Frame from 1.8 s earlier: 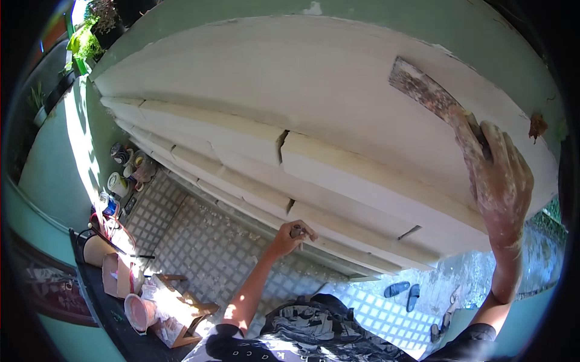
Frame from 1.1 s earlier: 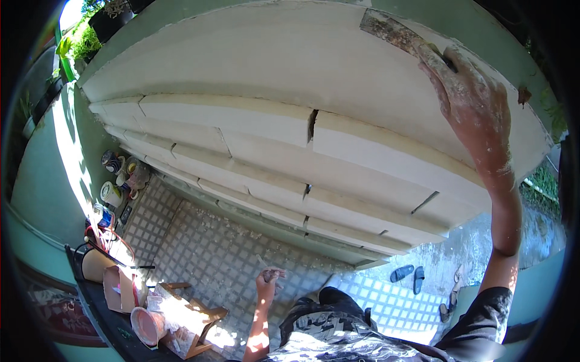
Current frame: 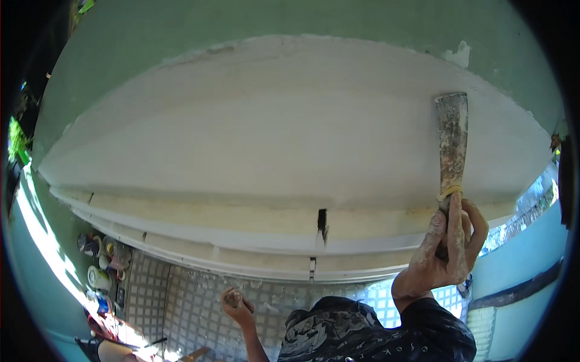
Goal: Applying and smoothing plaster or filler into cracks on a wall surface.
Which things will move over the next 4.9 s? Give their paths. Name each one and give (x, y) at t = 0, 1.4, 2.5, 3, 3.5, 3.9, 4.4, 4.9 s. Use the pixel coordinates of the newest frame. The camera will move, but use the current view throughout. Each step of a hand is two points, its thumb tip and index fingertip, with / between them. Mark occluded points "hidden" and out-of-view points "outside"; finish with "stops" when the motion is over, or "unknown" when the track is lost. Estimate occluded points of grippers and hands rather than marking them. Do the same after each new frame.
plaster-stained putty knife with dark handle: (450, 176) (339, 220) (430, 174) (425, 190) (412, 197) (430, 184) (460, 172) (456, 209)
small roll of sandpaper: (233, 298) (234, 270) (228, 264) (237, 270) (231, 264) (232, 262) (235, 263) (237, 266)
left hand: (235, 292)/(233, 288) (237, 277)/(247, 270) (233, 268)/(238, 263) (244, 273)/(250, 269) (243, 267)/(245, 266) (243, 266)/(244, 264) (245, 265)/(247, 264) (248, 269)/(251, 267)
right hand: (436, 217)/(450, 193) (318, 237)/(349, 224) (412, 199)/(447, 177) (407, 206)/(439, 183) (396, 210)/(426, 190) (412, 199)/(443, 177) (442, 182)/(471, 163) (440, 228)/(469, 207)

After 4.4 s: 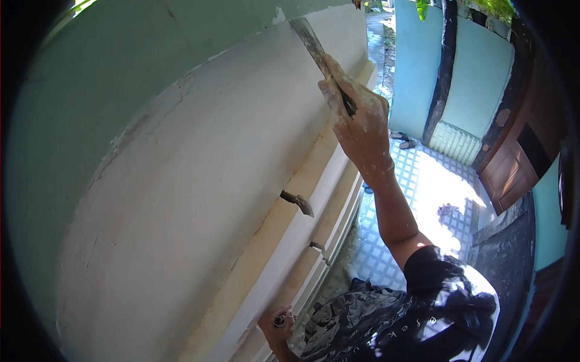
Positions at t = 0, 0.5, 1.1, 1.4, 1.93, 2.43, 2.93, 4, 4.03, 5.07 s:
plaster-stained putty knife with dark handle: (325, 71) (348, 86) (342, 66) (368, 57) (348, 53) (371, 56) (354, 55) (363, 174) (362, 173) (276, 171)
small roll of sandpaper: (281, 319) (284, 319) (289, 317) (286, 317) (283, 317) (285, 317) (283, 316) (283, 311) (288, 310) (340, 357)
left hand: (287, 312)/(287, 309) (292, 311)/(291, 307) (296, 310)/(294, 304) (293, 310)/(291, 305) (289, 309)/(290, 307) (293, 309)/(291, 305) (290, 309)/(289, 304) (285, 305)/(280, 305) (289, 304)/(285, 304) (335, 350)/(332, 349)
right hand: (322, 87)/(326, 60) (353, 104)/(352, 77) (339, 85)/(344, 57) (369, 74)/(368, 53) (351, 65)/(352, 43) (365, 65)/(365, 46) (354, 65)/(353, 46) (355, 193)/(351, 182) (353, 193)/(350, 184) (305, 200)/(304, 186)

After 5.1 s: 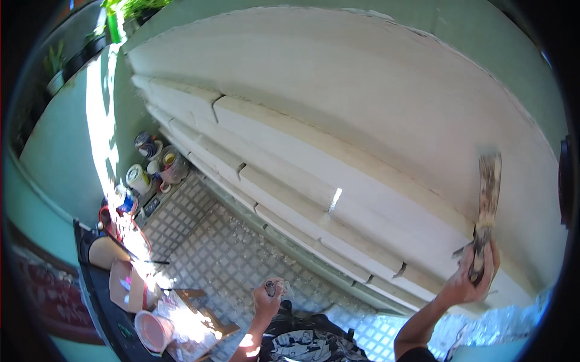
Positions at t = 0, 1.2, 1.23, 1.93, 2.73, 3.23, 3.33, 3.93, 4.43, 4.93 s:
plaster-stained putty knife with dark handle: (486, 219) (518, 264) (521, 255) (526, 281) (520, 251) (532, 216) (537, 222) (524, 196) (527, 216) (502, 246)
small roll of sandpaper: (272, 289) (315, 261) (323, 263) (351, 265) stops
left hand: (282, 285)/(282, 282) (319, 255)/(328, 246) (328, 255)/(339, 246) (346, 260)/(360, 250) (346, 260)/(361, 247) stops
right hand: (465, 247)/(478, 242) (499, 284)/(509, 287) (505, 271)/(514, 273) unknown

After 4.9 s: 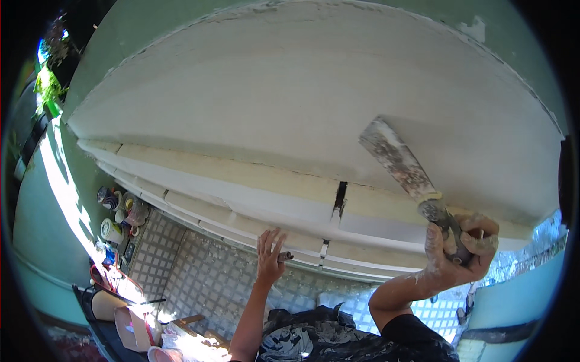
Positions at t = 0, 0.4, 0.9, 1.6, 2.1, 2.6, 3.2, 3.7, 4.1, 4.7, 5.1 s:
plaster-stained putty knife with dark handle: (425, 194) (402, 179) (232, 163) (131, 147) (120, 151) (126, 150) (132, 146) (133, 147) (120, 145) (109, 145) (107, 141)
small roll of sandpaper: (285, 257) (257, 286) (236, 315) (167, 295) (161, 242) (150, 205) (147, 200) (153, 200) (150, 198) (125, 171) (127, 170)
left hand: (280, 254)/(285, 234) (259, 289)/(262, 278) (240, 314)/(236, 310) (171, 291)/(170, 288) (167, 240)/(168, 236) (153, 200)/(151, 196) (149, 199)/(149, 191) (154, 196)/(154, 188) (150, 195)/(150, 187) (127, 170)/(125, 169) (130, 169)/(127, 167)
right hand: (431, 231)/(459, 243) (407, 211)/(435, 203) (247, 185)/(249, 172) (137, 157)/(133, 147) (120, 164)/(115, 149) (102, 169)/(113, 161) (111, 155)/(116, 157) (113, 146)/(111, 152) (105, 140)/(105, 148) (97, 146)/(99, 152) (98, 137)/(100, 145)

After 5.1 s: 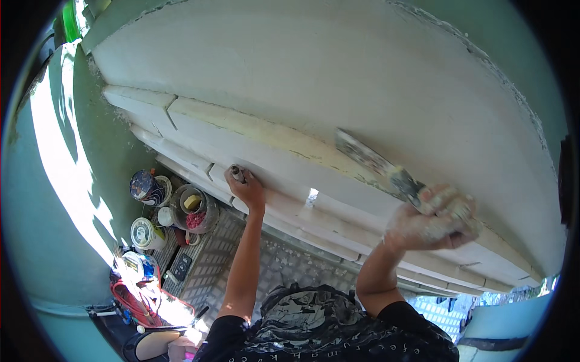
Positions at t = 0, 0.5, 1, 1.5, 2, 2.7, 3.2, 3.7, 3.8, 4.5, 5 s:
plaster-stained putty knife with dark handle: (392, 175) (379, 172) (392, 181) (254, 121) (221, 113) (370, 281) (420, 297) (462, 307) (478, 301) (529, 251) (527, 241)
small roll of sandpaper: (238, 174) (240, 174) (243, 174) (247, 174) (247, 172) (249, 221) (376, 253) (395, 253) (376, 280) (357, 232) (357, 235)
left hand: (245, 172)/(239, 168) (244, 173)/(239, 168) (247, 173)/(242, 169) (253, 172)/(245, 168) (253, 171)/(246, 165) (257, 199)/(248, 192) (384, 230)/(402, 202) (400, 233)/(423, 217) (395, 263)/(414, 251) (369, 211)/(383, 207) (378, 215)/(379, 212)
right hand: (475, 209)/(454, 219) (447, 213)/(443, 231) (407, 217)/(413, 190) (279, 152)/(270, 123) (239, 140)/(232, 117) (369, 297)/(378, 286) (414, 316)/(425, 302) (457, 331)/(479, 323) (477, 333)/(499, 323) unknown

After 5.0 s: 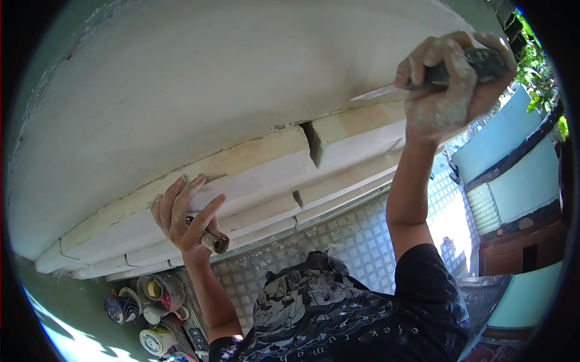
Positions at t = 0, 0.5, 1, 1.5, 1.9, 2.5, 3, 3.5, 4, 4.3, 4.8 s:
plaster-stained putty knife with dark handle: (408, 82) (313, 79) (433, 138) (443, 186) (422, 166) (323, 196) (136, 299) (34, 249) (38, 239) (36, 247) hidden
small roll of sandpaper: (210, 237) (211, 239) (214, 244) (342, 235) (313, 258) (283, 278) (251, 322) outside outside outside (159, 355)
left hand: (211, 207)/(218, 200) (218, 211)/(223, 197) (224, 210)/(225, 194) (348, 214)/(348, 190) (315, 198)/(306, 201) (287, 277)/(283, 263) (250, 313)/(245, 306) outside/(218, 359) outside/(197, 361) (182, 361)/(175, 356) (161, 349)/(152, 344)
right hand: (453, 50)/(485, 37) (354, 28)/outside (512, 170)/(517, 141) (484, 200)/(472, 204) (483, 189)/(484, 182) (406, 187)/(379, 190) (106, 259)/(117, 261) unknown

